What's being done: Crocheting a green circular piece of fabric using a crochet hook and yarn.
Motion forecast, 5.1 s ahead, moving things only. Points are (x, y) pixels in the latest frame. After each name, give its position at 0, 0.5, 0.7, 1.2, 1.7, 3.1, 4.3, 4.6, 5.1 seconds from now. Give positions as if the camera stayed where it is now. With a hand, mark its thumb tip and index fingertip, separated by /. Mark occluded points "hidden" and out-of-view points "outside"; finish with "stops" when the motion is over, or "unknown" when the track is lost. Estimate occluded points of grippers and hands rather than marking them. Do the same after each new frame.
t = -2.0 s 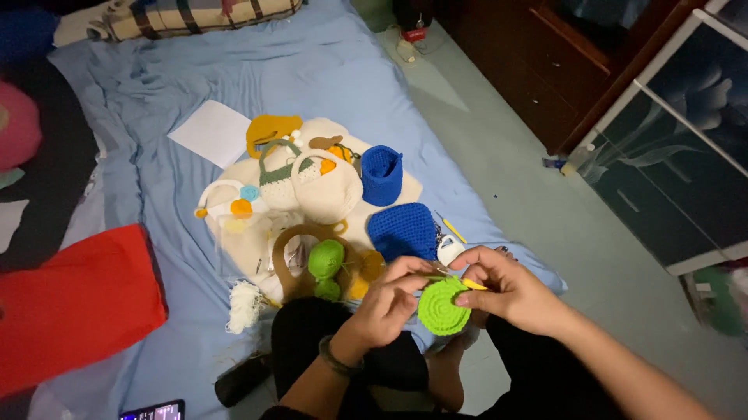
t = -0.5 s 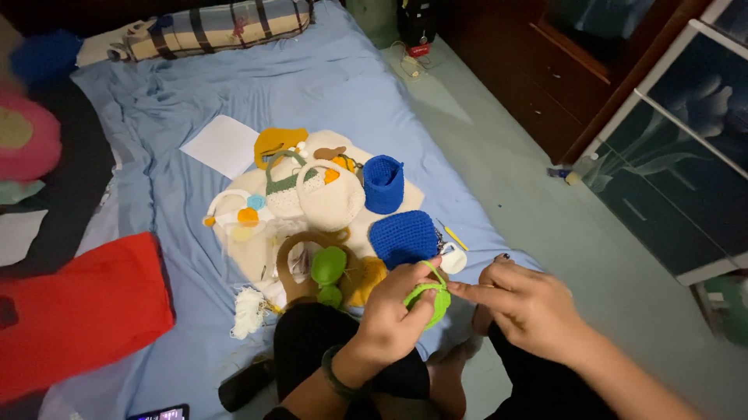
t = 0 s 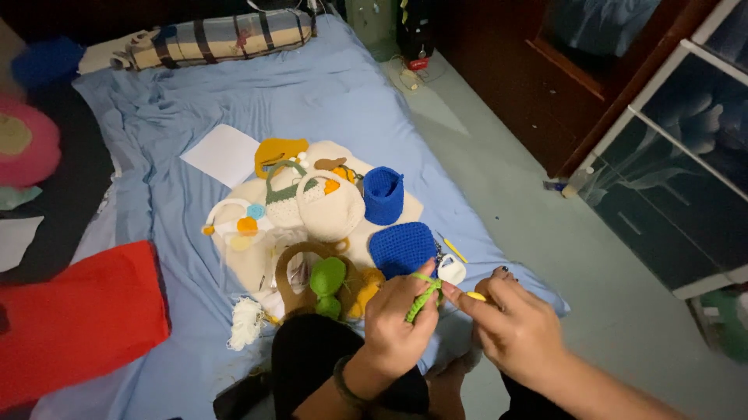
green crocheted circle: (422, 301) (433, 285) (437, 299) (423, 296) (439, 301) (415, 318) (436, 320) (433, 319) (439, 300)
yellow-handled crochet hook: (473, 295) (457, 278) (461, 281) (465, 295) (470, 285) (472, 310) (471, 298) (471, 304) (482, 295)
left hand: (432, 295)/(432, 265) (441, 285)/(420, 254) (437, 293)/(424, 252) (430, 297)/(433, 260) (447, 301)/(454, 266) (422, 326)/(453, 289) (447, 324)/(454, 279) (430, 297)/(448, 277) (438, 292)/(448, 259)
right hand: (479, 315)/(448, 287) (456, 290)/(450, 280) (463, 295)/(448, 281) (481, 311)/(449, 289) (474, 296)/(450, 284) (484, 318)/(467, 309) (481, 308)/(460, 297) (495, 319)/(457, 305) (486, 317)/(458, 285)

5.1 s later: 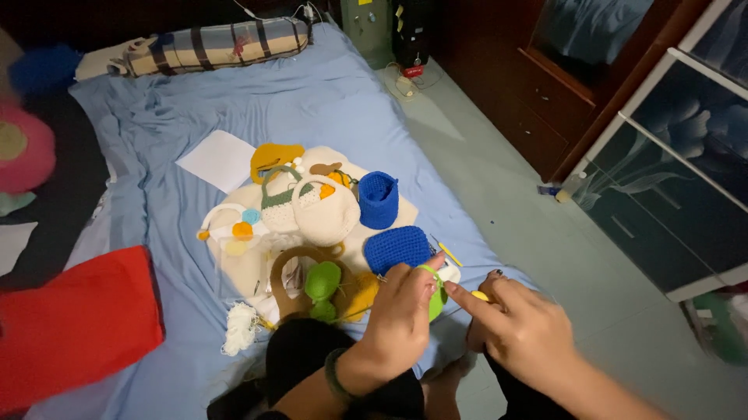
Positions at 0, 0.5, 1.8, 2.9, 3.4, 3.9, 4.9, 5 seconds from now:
green crocheted circle: (435, 300) (452, 289) (440, 297) (432, 325) (428, 324) (436, 301) (430, 304) (426, 301)
yellow-handled crochet hook: (477, 295) (472, 279) (474, 284) (462, 305) (464, 308) (474, 293) (461, 293) (461, 293)
left hand: (433, 292)/(443, 259) (456, 297)/(442, 276) (450, 297)/(443, 258) (428, 311)/(445, 277) (429, 305)/(445, 278) (433, 295)/(437, 261) (429, 299)/(440, 264) (434, 302)/(441, 266)
right hand: (481, 317)/(453, 286) (478, 294)/(469, 287) (475, 295)/(469, 279) (489, 318)/(462, 307) (489, 320)/(452, 306) (476, 315)/(450, 282) (474, 307)/(449, 293) (470, 304)/(448, 292)

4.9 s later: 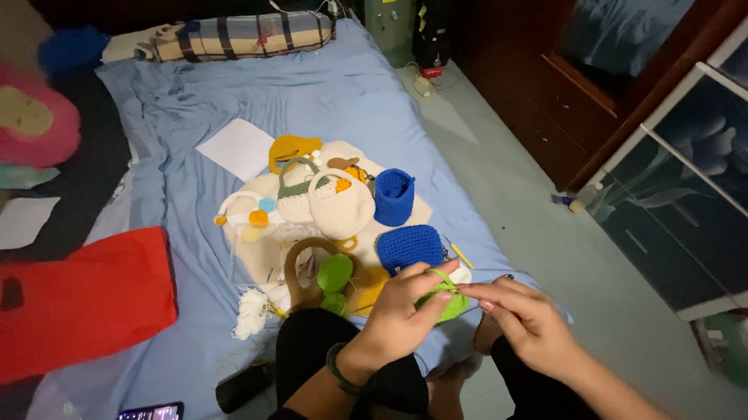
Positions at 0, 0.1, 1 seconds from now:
green crocheted circle: (445, 303) (441, 300) (431, 315)
left hand: (444, 298)/(457, 264) (450, 302)/(458, 266) (440, 315)/(451, 272)

